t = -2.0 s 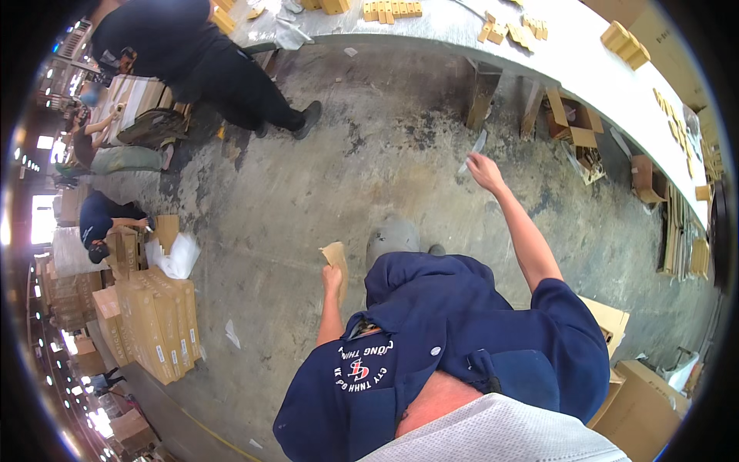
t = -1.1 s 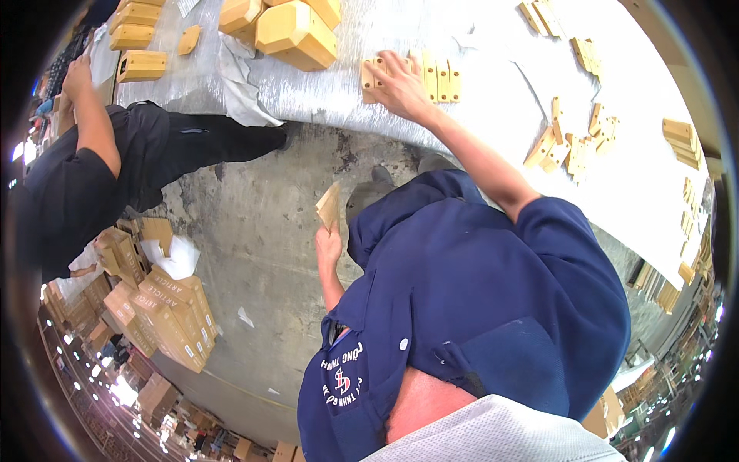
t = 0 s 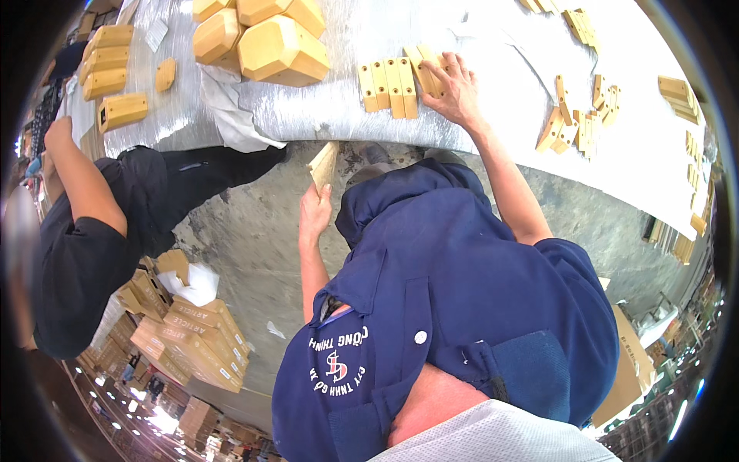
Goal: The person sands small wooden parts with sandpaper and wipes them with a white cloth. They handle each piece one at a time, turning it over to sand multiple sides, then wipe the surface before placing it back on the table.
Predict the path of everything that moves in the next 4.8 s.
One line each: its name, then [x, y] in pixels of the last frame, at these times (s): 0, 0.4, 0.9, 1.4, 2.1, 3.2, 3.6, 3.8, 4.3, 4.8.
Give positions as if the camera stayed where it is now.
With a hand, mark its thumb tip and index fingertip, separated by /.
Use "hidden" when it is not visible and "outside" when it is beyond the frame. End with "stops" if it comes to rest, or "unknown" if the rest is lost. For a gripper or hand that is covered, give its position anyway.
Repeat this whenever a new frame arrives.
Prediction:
tan sandpaper sheet: [323, 165] [332, 167] [360, 188] [359, 177] [386, 119] [385, 121] [366, 112] [383, 124] [393, 127] [314, 92]
bunch of drilled wooden slats: [428, 70] [466, 66] [512, 77] stops
bevelled drilled wooden piece: [367, 88] [367, 88] [373, 76] [420, 92] hidden hidden [406, 132] [402, 130] [394, 124] [386, 119]
bevelled drilled wooden piece: [381, 85] [381, 85] [384, 71] [445, 84] stops
long drilled wooden slat: [395, 88] [395, 88] [399, 70] [460, 87] stops
long drilled wooden slat: [408, 88] [408, 88] [412, 67] [470, 83] stops
left hand: [327, 185]/[323, 181] [332, 188]/[329, 182] [363, 202]/[362, 198] [354, 196]/[353, 197] [394, 140]/[400, 107] [393, 151]/[403, 116] [377, 139]/[378, 109] [394, 151]/[397, 124] [401, 158]/[405, 130] [323, 126]/[325, 114]
right hand: [427, 93]/[426, 63] [461, 83]/[470, 61] [367, 87]/[371, 56] [429, 110]/[415, 88] [415, 101]/[402, 104] [409, 133]/[404, 116] [407, 138]/[398, 119] [405, 140]/[394, 119] [412, 146]/[400, 127] [392, 137]/[376, 121]

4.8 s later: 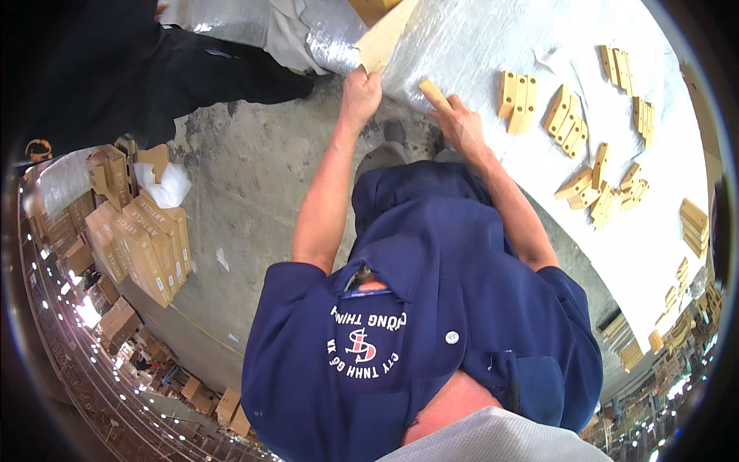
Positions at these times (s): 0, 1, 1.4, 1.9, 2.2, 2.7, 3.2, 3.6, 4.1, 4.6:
tan sandpaper sheet: [385, 37] [451, 89] [424, 62] [434, 66] [430, 56] [412, 50] [405, 48] [433, 83] [447, 83] [450, 52]
bevelled drilled wooden piece: [435, 96] [447, 98] [451, 98] [451, 99] [444, 97] [440, 90] [439, 90] [449, 96] [462, 104] [470, 87]
left hand: [376, 71]/[382, 61] [451, 124]/[450, 97] [439, 95]/[434, 72] [445, 101]/[441, 79] [441, 87]/[435, 67] [401, 68]/[407, 71] [391, 81]/[393, 70] [439, 110]/[443, 91] [450, 101]/[452, 88] [450, 81]/[450, 75]
right hand: [433, 114]/[426, 93] [443, 121]/[447, 99] [435, 118]/[444, 93] [439, 117]/[447, 92] [435, 115]/[448, 91] [443, 109]/[439, 84] [438, 110]/[434, 89] [443, 112]/[454, 99] [468, 97]/[453, 88] [473, 91]/[457, 100]

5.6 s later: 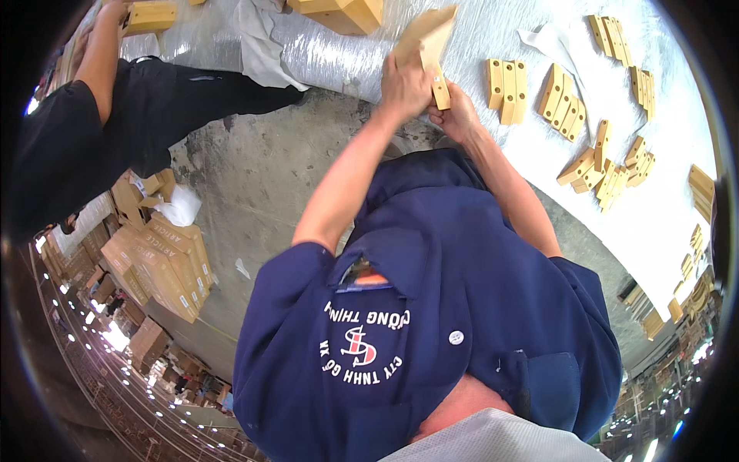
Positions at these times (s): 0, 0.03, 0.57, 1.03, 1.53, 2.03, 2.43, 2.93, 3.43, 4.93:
tan sandpaper sheet: [425, 39] [422, 33] [422, 45] [328, 46] [348, 72] [357, 77] [366, 73] [442, 54] [467, 81] [442, 54]
bevelled drilled wooden piece: [440, 89] [437, 86] [434, 91] [431, 52] [416, 32] stops
bevelled drilled wooden piece: [494, 84] [494, 84] [494, 84] [494, 84] [485, 69] [478, 57] [473, 78] [473, 95] [479, 112] [471, 95]
left hand: [435, 83]/[434, 78] [430, 72]/[427, 72] [426, 72]/[426, 85] [318, 79]/[331, 82] [314, 89]/[329, 72] [328, 91]/[341, 78] [334, 86]/[347, 76] [432, 83]/[435, 74] [466, 114]/[469, 93] [433, 78]/[427, 102]
right hand: [444, 79]/[427, 79] [440, 80]/[424, 83] [442, 73]/[428, 86] [424, 80]/[432, 57] [475, 93]/[481, 72] [471, 81]/[484, 57] [469, 96]/[485, 87] [469, 114]/[474, 94] [467, 119]/[472, 105] [464, 107]/[476, 94]

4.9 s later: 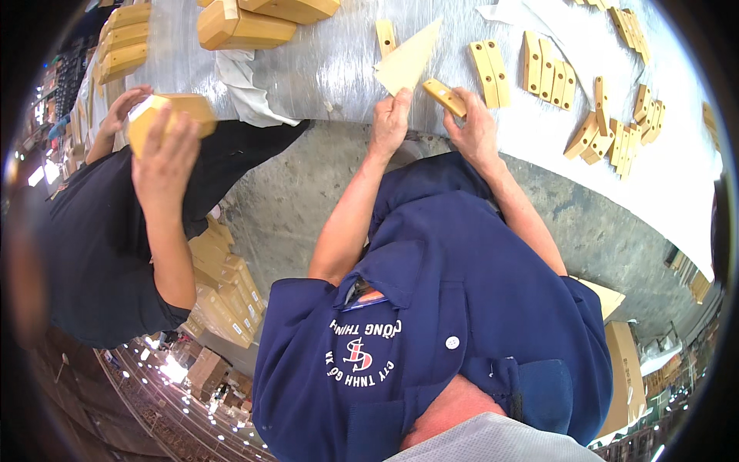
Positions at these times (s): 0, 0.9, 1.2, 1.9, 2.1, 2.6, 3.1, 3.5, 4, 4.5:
tan sandpaper sheet: [408, 62] [413, 82] [369, 94] [327, 133] [305, 154] [290, 143] [293, 132] [360, 127] [359, 110] [316, 100]
bevelled drilled wooden piece: [445, 97] [440, 101] [439, 104] [431, 64] [397, 40] [420, 64] [384, 74] stops
long drilled wooden slat: [485, 75] [485, 75] [485, 75] [485, 75] [485, 75] [485, 75] [485, 75] [473, 80] [457, 92] [429, 61]
left hand: [405, 90]/[408, 114] [405, 112]/[410, 118] [382, 130]/[387, 123] [332, 168]/[343, 167] [312, 180]/[329, 182] [291, 170]/[307, 173] [291, 167]/[306, 172] [343, 162]/[365, 169] [350, 150]/[368, 166] [312, 142]/[333, 149]
right hand: [446, 110]/[455, 93] [446, 120]/[448, 95] [447, 88]/[427, 77] [427, 66]/[435, 39] [393, 57]/[404, 24] [389, 79]/[403, 56] [449, 68]/[471, 43] [484, 96]/[476, 72] [479, 65]/[438, 68] [429, 55]/[437, 40]

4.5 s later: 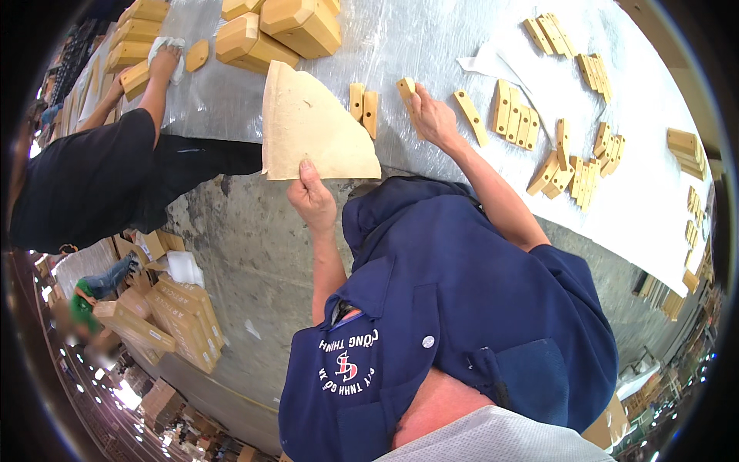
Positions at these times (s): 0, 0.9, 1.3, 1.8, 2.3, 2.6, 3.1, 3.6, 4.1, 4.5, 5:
tan sandpaper sheet: [312, 127] [453, 101] [448, 114] [339, 106] [447, 98] [472, 84] [386, 46] [417, 11] outside [434, 12] [423, 13]
long drilled wooden slat: [411, 104] [429, 89] [428, 114] [414, 106] stops
long drilled wooden slat: [471, 117] [471, 117] [471, 117] [471, 117] [453, 116] [441, 81] [469, 90] [442, 96] [417, 106] [445, 113] [476, 129]
left hand: [303, 163]/[320, 174] [449, 139]/[450, 119] [443, 139]/[444, 128] [323, 128]/[340, 132] [440, 139]/[442, 133] [468, 121]/[466, 94] [392, 81]/[403, 78] [442, 62]/[429, 30] [398, 31]/[408, 30] [442, 54]/[446, 49] [402, 12]/[411, 19]
right hand: [411, 100]/[419, 86] [450, 111]/[435, 116] [450, 135]/[436, 135] [445, 126]/[452, 104] [458, 95]/[443, 92] [469, 99]/[452, 89] [476, 71]/[449, 67] [453, 56]/[432, 52] [425, 30]/[408, 29] [453, 37]/[426, 39] [463, 107]/[462, 114]

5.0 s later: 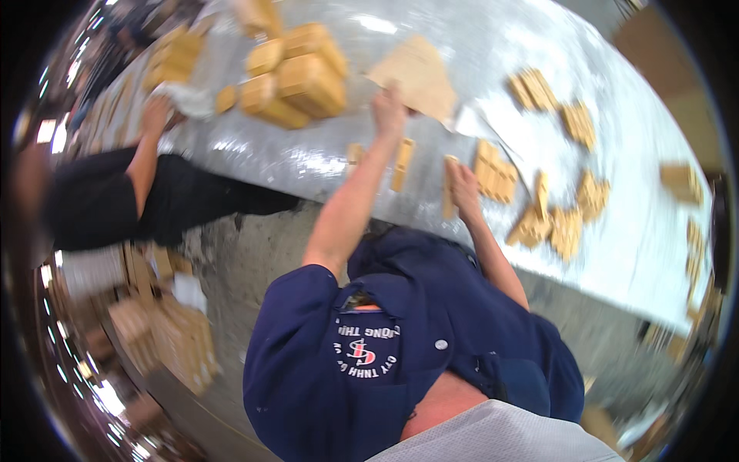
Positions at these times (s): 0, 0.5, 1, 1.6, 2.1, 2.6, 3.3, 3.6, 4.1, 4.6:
tan sandpaper sheet: [416, 79] [434, 58] stops
white cloth: [491, 127] [491, 127] [506, 126] [447, 148] [282, 242] [347, 250] [298, 192] [275, 179] [268, 184] [285, 156]
bevelled drilled wooden piece: [353, 156] [353, 156] [353, 156] [353, 156] [353, 156] [368, 166] [294, 171] [320, 209] [321, 202] [322, 194]
bevelled drilled wooden piece: [364, 169] [364, 169] [364, 169] [364, 169] [364, 169] [371, 185] [333, 215] [305, 238] stops
long drilled wooden slat: [450, 186] [448, 172] [476, 164] [409, 220] [310, 160] [254, 192] [254, 192] hidden hidden hidden
left hand: [394, 79]/[403, 85] [449, 124]/[458, 110] [481, 113]/[484, 108] [433, 124]/[439, 132] [253, 235]/[268, 218] [351, 250]/[357, 250] [317, 192]/[288, 175] [280, 176]/[276, 165] [290, 183]/[256, 171] [293, 160]/[284, 146]
right hand: [447, 166]/[449, 172] [438, 165]/[436, 158] [486, 159]/[468, 157] [449, 149]/[434, 146] [342, 137]/[349, 118] [367, 166]/[368, 137] [312, 165]/[299, 162] [302, 189]/[299, 181] [275, 158]/[273, 152] [309, 166]/[303, 160]

